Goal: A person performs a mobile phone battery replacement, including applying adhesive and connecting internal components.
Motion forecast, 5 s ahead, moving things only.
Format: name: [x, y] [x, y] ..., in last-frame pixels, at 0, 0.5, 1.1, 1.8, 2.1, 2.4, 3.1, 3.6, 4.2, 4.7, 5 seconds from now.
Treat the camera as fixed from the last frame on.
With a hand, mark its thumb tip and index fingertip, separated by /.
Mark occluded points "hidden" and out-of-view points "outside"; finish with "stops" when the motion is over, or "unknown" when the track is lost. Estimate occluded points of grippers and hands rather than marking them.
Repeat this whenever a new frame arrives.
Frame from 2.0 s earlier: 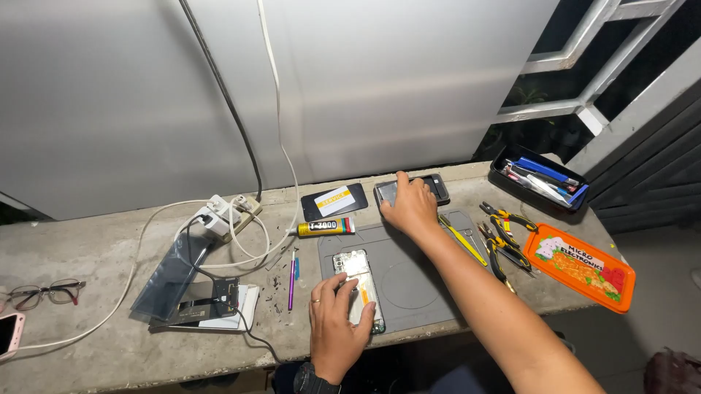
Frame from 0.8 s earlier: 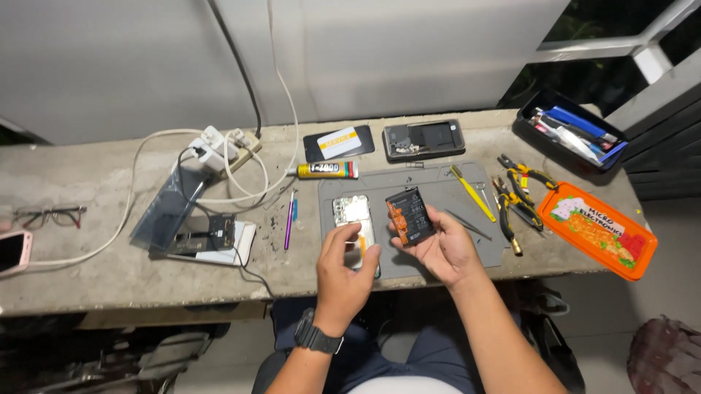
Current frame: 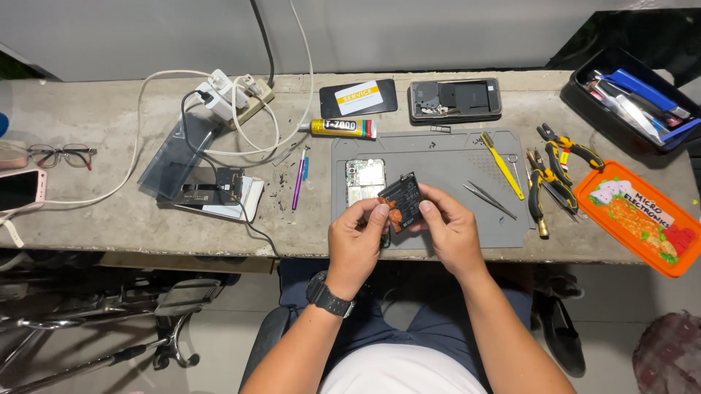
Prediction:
black phone battery with orange tabs: [403, 204] [411, 210] [406, 218] [393, 219] [391, 193] [376, 203] [375, 213] [367, 212] stops
left hand: [384, 205]/[387, 206] [388, 214]/[392, 195] [396, 223]/[390, 206] [386, 219]/[385, 213] [375, 190]/[369, 190] [354, 185]/[354, 194] [363, 248]/[360, 219] [358, 240]/[342, 212] [365, 230]/[356, 207] [365, 234]/[359, 219] [362, 233]/[357, 219]
right hand: [422, 201]/[416, 184] [422, 219]/[423, 216] [415, 221]/[421, 211] [410, 218]/[413, 205] [413, 199]/[418, 185] [399, 216]/[402, 199] [395, 227]/[401, 216] [383, 230]/[391, 206] [390, 219]/[394, 202] [385, 222]/[388, 205] [394, 191]/[387, 186]

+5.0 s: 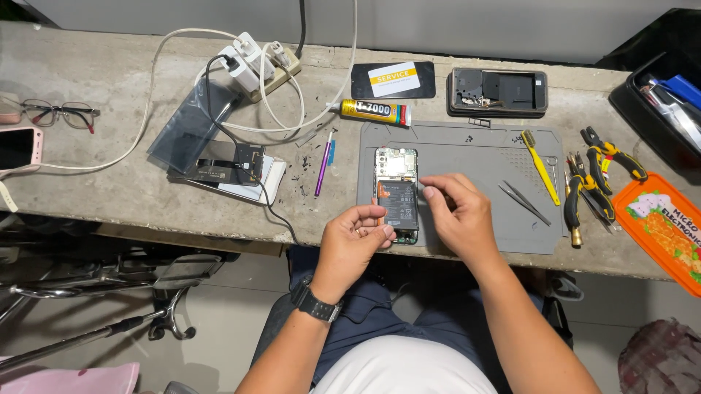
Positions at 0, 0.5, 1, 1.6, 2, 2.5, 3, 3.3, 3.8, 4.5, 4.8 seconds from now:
right hand: [429, 187]/[421, 181] [420, 182]/[408, 174] [420, 183]/[406, 175] [422, 183]/[404, 179] [427, 185]/[402, 180] [426, 180]/[405, 179] [426, 180]/[404, 180] [425, 180]/[405, 181] [425, 181]/[408, 180] [419, 181]/[406, 179] [417, 172]/[409, 168]

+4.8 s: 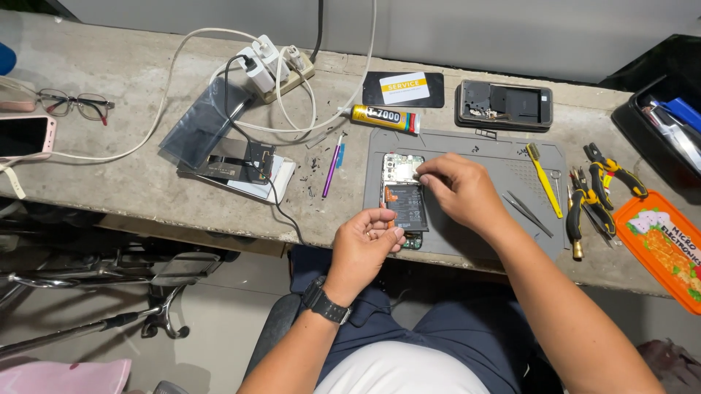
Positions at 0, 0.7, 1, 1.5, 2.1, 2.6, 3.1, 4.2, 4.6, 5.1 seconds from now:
right hand: [425, 178]/[418, 173] [415, 175]/[415, 175] [412, 176]/[414, 172] [412, 174]/[414, 171] [416, 172]/[418, 174] [414, 173]/[418, 171] [413, 173]/[416, 170] [420, 183]/[412, 188] [421, 184]/[411, 189] [420, 173]/[414, 171]

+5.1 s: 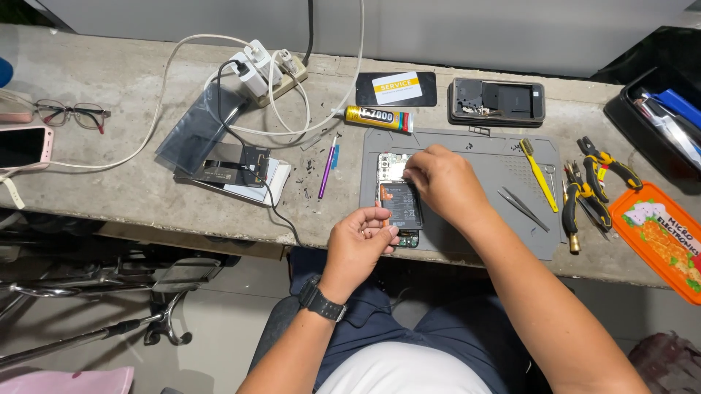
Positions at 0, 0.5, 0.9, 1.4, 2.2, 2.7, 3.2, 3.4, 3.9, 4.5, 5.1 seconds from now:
left hand: [394, 229]/[387, 216] [394, 229]/[387, 216] [394, 229]/[387, 215] [394, 229]/[388, 216] [391, 227]/[371, 205] [393, 227]/[380, 206] [393, 227]/[380, 206] [391, 229]/[379, 206] [392, 227]/[373, 196] [391, 228]/[376, 193] [392, 228]/[389, 201]
right hand: [415, 172]/[409, 170] [412, 174]/[409, 174] [426, 179]/[407, 178] [425, 185]/[406, 185] [411, 230]/[415, 205] [411, 227]/[410, 212] [410, 226]/[410, 209] [408, 227]/[410, 210] [408, 227]/[410, 210] [412, 227]/[410, 214] [414, 227]/[410, 216]

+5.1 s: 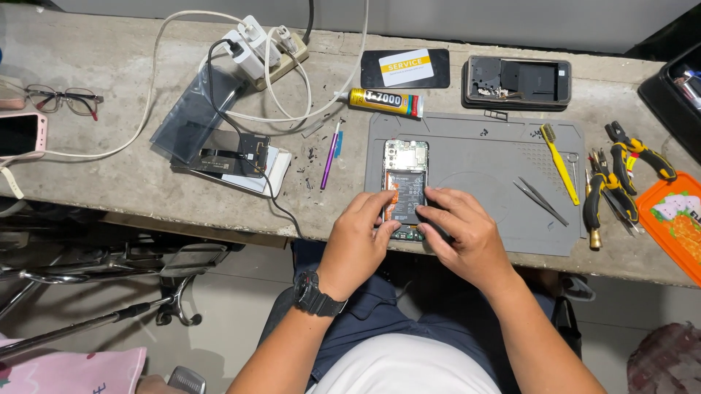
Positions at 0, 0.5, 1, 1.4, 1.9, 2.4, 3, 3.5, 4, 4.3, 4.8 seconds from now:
left hand: [397, 223]/[393, 194] [397, 217]/[385, 182] [399, 223]/[391, 193] [396, 214]/[386, 199] [396, 212]/[384, 197] [391, 214]/[392, 186] [392, 208]/[378, 205] [390, 214]/[379, 206] [390, 211]/[380, 206] [391, 212]/[382, 205] [391, 210]/[389, 202]
right hand: [419, 222]/[416, 211] [418, 222]/[415, 206] [408, 226]/[413, 195] [411, 217]/[415, 202] [416, 218]/[418, 202] [415, 216]/[420, 198] [413, 213]/[422, 201] stops

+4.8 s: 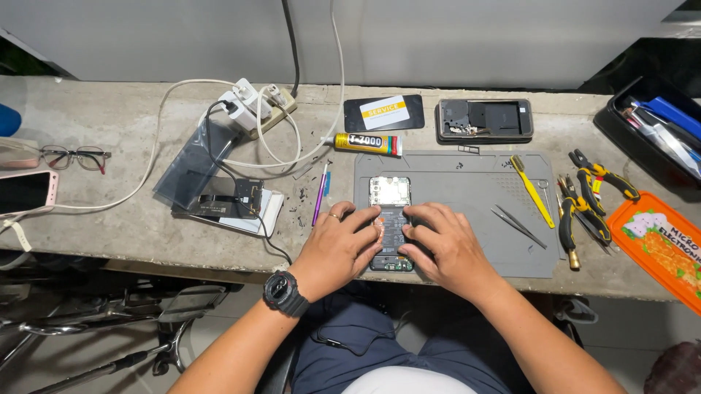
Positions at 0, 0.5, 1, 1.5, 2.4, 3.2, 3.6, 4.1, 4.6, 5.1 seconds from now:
left hand: [378, 244]/[376, 236] [376, 244]/[377, 233] [375, 243]/[380, 233] [376, 246]/[375, 241] [379, 252]/[372, 242] [376, 243]/[379, 223] [379, 241]/[380, 229] [384, 269]/[380, 226] [405, 281]/[382, 234] [395, 279]/[372, 222]
right hand: [403, 246]/[408, 238] [401, 225]/[403, 212] [392, 221]/[393, 207] [399, 228]/[398, 206] [404, 252]/[406, 216] [404, 252]/[407, 220] stops

